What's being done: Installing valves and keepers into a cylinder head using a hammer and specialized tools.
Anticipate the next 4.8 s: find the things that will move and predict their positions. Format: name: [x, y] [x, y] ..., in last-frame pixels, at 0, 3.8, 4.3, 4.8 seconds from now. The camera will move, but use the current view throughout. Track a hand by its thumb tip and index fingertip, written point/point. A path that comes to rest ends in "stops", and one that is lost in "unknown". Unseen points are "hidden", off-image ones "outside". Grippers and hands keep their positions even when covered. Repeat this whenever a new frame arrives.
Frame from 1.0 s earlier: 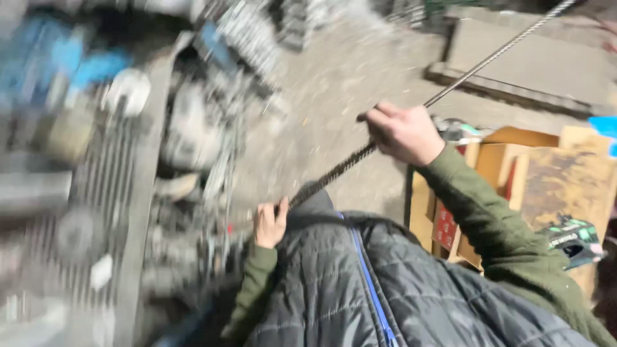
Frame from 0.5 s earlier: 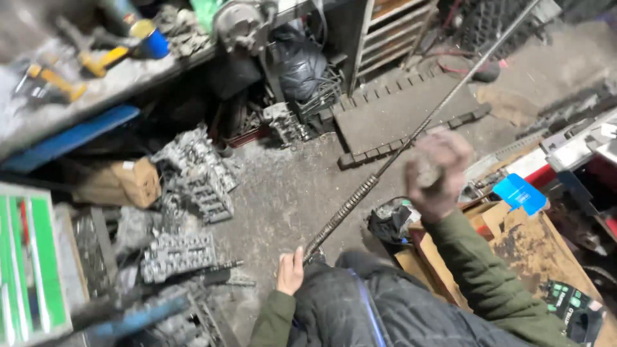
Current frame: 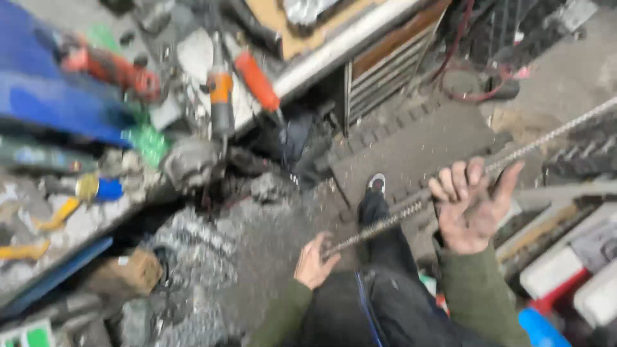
long twisted metal rod: [472, 176] outside outside outside
left hand: [339, 249]/[330, 236] outside outside outside
right hand: [520, 164]/[475, 188] outside unknown

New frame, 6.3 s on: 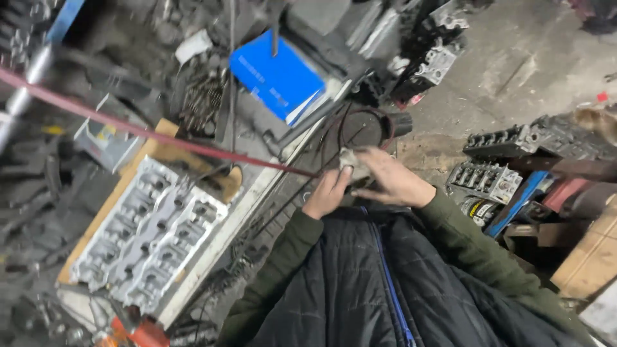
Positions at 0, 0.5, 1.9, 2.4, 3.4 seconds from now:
dirty grey rag: [353, 166] [498, 102] outside outside outside
left hand: [352, 172]/[354, 178] [517, 120]/[517, 112] outside outside outside
right hand: [364, 180]/[361, 153] [550, 140]/[553, 97] outside outside outside

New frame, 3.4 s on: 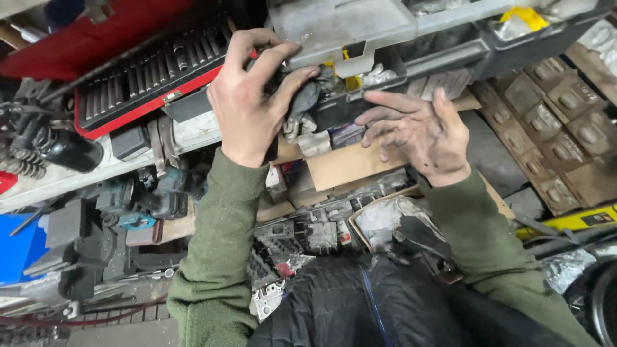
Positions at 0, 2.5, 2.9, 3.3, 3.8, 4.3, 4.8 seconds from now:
dirty grey rag: [302, 104] [299, 29] [295, 34] [300, 39] [301, 38] [302, 69] [312, 186]
clear plastic organizer box lid: [386, 17] outside outside outside outside outside hidden
left hand: [317, 68]/[295, 46] outside outside outside outside [313, 35]/[289, 3] [303, 193]/[296, 191]
right hand: [446, 82]/[370, 93] [313, 125]/[351, 106] [302, 125]/[339, 100] [304, 109]/[326, 89] [306, 92]/[320, 85] [411, 86]/[406, 121] [387, 187]/[392, 198]

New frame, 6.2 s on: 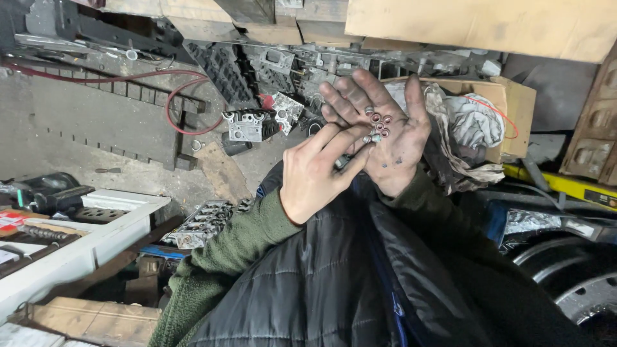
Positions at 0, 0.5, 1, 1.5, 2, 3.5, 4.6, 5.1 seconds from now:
dirty grey rag: [342, 161] [346, 140] outside outside [360, 108] [363, 134] outside outside
handful of small valve stem seals: [379, 123] [380, 124] [400, 103] [416, 101] [411, 105] [399, 113] hidden hidden
small green valve stem seal: [376, 139] [398, 49] outside hidden hidden hidden hidden hidden
left hand: [372, 153]/[367, 129] [380, 148]/[382, 134] outside outside [385, 126]/[401, 115] [393, 138]/[404, 104] outside outside
right hand: [419, 82]/[358, 80] [417, 75]/[370, 74] [421, 65]/[398, 78] [442, 65]/[418, 80] [476, 61]/[406, 33] [448, 65]/[378, 46] [37, 251]/[41, 248] outside

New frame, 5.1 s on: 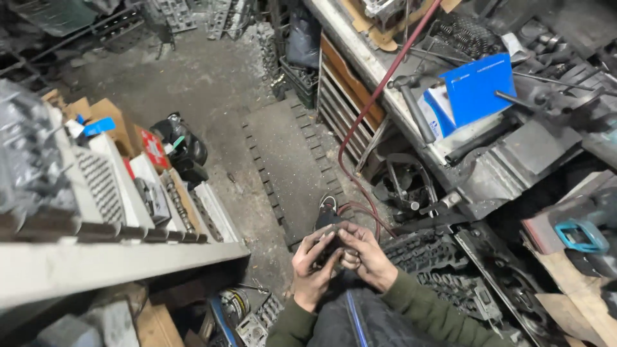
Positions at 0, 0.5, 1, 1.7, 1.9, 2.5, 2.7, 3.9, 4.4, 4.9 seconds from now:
dirty grey rag: [328, 253] [405, 27] [406, 16] stops
left hand: [338, 248]/[333, 231] [394, 51]/[394, 12] outside outside outside outside outside outside outside outside
right hand: [343, 229]/[336, 229] [413, 13]/[410, 17] outside outside outside outside outside outside outside outside

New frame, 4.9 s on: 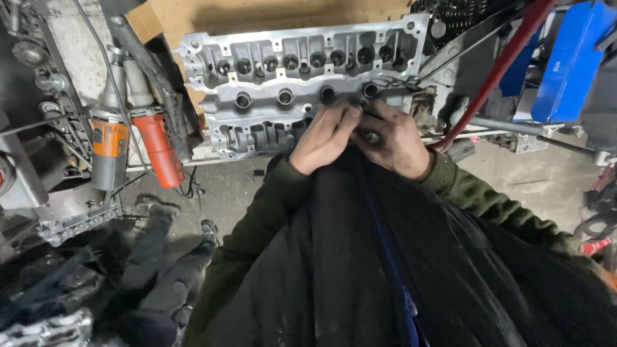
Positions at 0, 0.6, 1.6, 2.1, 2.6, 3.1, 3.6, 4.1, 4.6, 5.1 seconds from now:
left hand: [357, 108]/[357, 112] [351, 116]/[350, 111] [320, 110]/[333, 113] [312, 92]/[323, 112] [321, 102]/[329, 103] [344, 113]/[346, 118] [340, 109]/[342, 108] [336, 112]/[333, 115] [317, 132]/[317, 135] [318, 131]/[323, 136]
right hand: [355, 137]/[351, 123] [359, 127]/[361, 113] [379, 59]/[386, 54] [347, 119]/[344, 97] [332, 136]/[325, 121] [353, 121]/[355, 103] [351, 115]/[353, 97] [349, 110]/[352, 93] [344, 56]/[352, 47] [347, 51]/[353, 47]

